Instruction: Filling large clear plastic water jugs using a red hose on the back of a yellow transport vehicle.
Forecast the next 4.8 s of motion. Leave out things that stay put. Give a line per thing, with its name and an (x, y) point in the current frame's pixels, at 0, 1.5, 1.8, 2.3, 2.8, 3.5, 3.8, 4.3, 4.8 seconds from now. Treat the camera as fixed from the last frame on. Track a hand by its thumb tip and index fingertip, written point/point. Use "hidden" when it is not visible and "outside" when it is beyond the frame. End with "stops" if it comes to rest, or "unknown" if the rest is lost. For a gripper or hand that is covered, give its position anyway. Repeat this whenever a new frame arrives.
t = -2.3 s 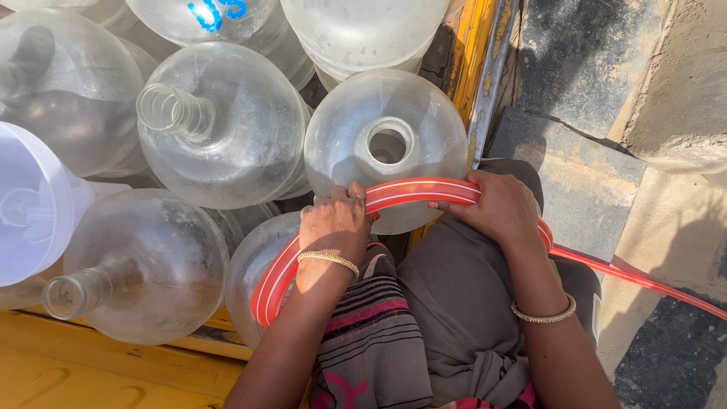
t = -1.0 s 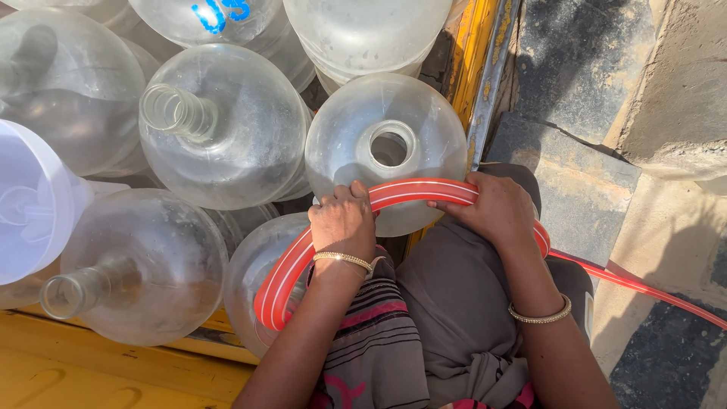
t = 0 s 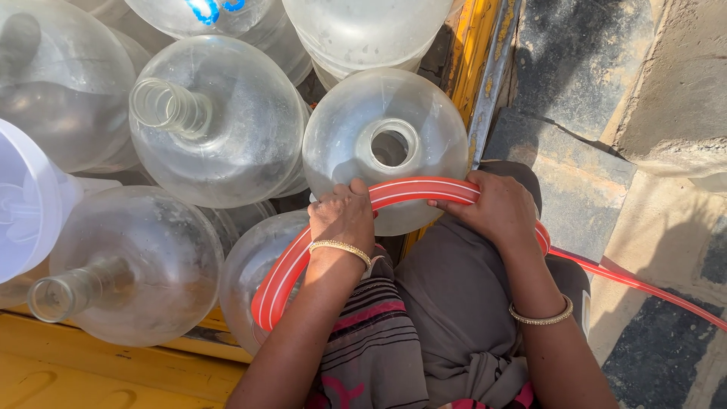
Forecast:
red hose with white stripes: (420, 187) (419, 193) (419, 195) (408, 197) (426, 190) (416, 184) (421, 184) (391, 192) (376, 195)
left hand: (370, 217)/(352, 201) (384, 220)/(371, 183) (394, 222)/(380, 180) (378, 232)/(358, 187) (361, 226)/(328, 234) unknown
right hand: (427, 208)/(463, 196) (436, 210)/(473, 201) (439, 211)/(473, 200) (447, 208)/(472, 199) (435, 208)/(473, 201) (416, 223)/(452, 215) (419, 225)/(451, 221) (415, 243)/(445, 233) (420, 235)/(452, 230)

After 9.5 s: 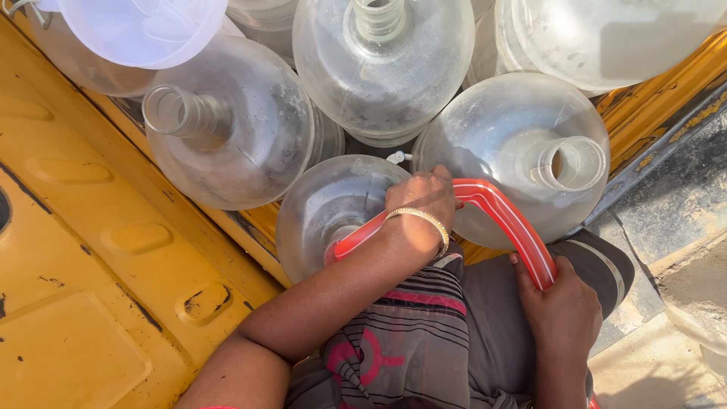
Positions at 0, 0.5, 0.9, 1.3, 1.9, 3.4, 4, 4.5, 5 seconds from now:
red hose with white stripes: (487, 195) (487, 194) (488, 195) (487, 194) (486, 194) (488, 196) (491, 197) (496, 198) (502, 200)
left hand: (462, 202)/(430, 186) (456, 209)/(429, 186) (447, 216)/(426, 186) (451, 214)/(430, 188) (438, 217)/(428, 189) (431, 212)/(425, 191) (437, 216)/(432, 191) (453, 231)/(433, 196) (474, 276)/(442, 208)
right hand: (513, 259)/(544, 278) (513, 258)/(547, 282) (512, 259)/(547, 284) (512, 258)/(545, 284) (512, 258)/(544, 282) (512, 261)/(546, 279) (514, 261)/(550, 280) (517, 259)/(550, 267) (523, 263)/(554, 258)

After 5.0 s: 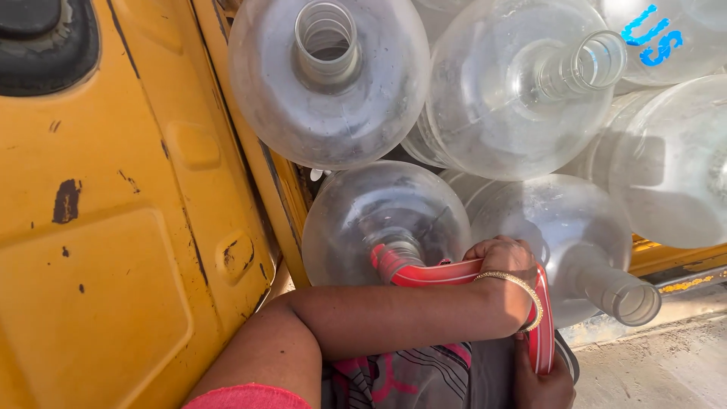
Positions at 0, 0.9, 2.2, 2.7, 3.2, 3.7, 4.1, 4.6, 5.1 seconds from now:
red hose with white stripes: (538, 282) (528, 275) stops
left hand: (505, 344)/(499, 267) (482, 292)/(490, 243) (479, 296)/(485, 243) (481, 292)/(484, 244) (485, 266)/(489, 246) (483, 265)/(489, 244) (485, 269)/(489, 246) stops
right hand: (515, 335)/(535, 341) (515, 332)/(528, 349) (513, 329)/(526, 354) (512, 330)/(525, 351) (520, 331)/(533, 364) stops

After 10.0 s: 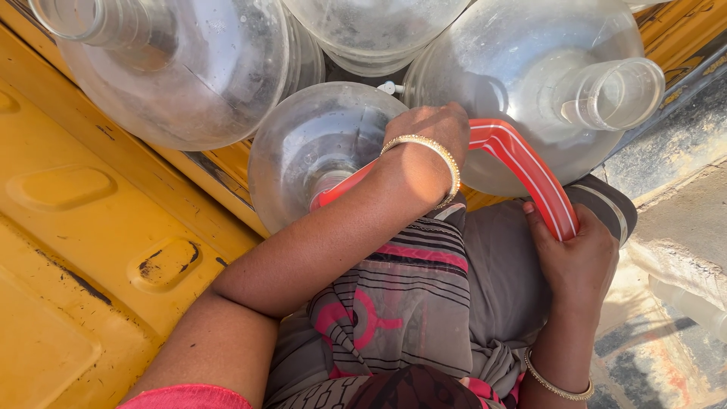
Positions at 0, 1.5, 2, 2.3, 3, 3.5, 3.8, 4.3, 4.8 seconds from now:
red hose with white stripes: (503, 137) (509, 153) (513, 154) (513, 152) (519, 158) (529, 165) (530, 166) (525, 160) (532, 175)
left hand: (445, 158)/(441, 134) (447, 175)/(440, 160) (464, 179)/(446, 152) (464, 177)/(446, 153) (466, 184)/(440, 160) (482, 186)/(451, 155) (488, 185)/(456, 154) (480, 183)/(452, 149) (489, 190)/(468, 158)
right hand: (527, 206)/(555, 225) (558, 232)/(560, 230) (568, 233)/(565, 234) (563, 231)/(563, 232) (572, 231)/(566, 233) (576, 240)/(566, 239) (579, 241)/(567, 240) (573, 234)/(565, 233) (584, 250)/(576, 248)

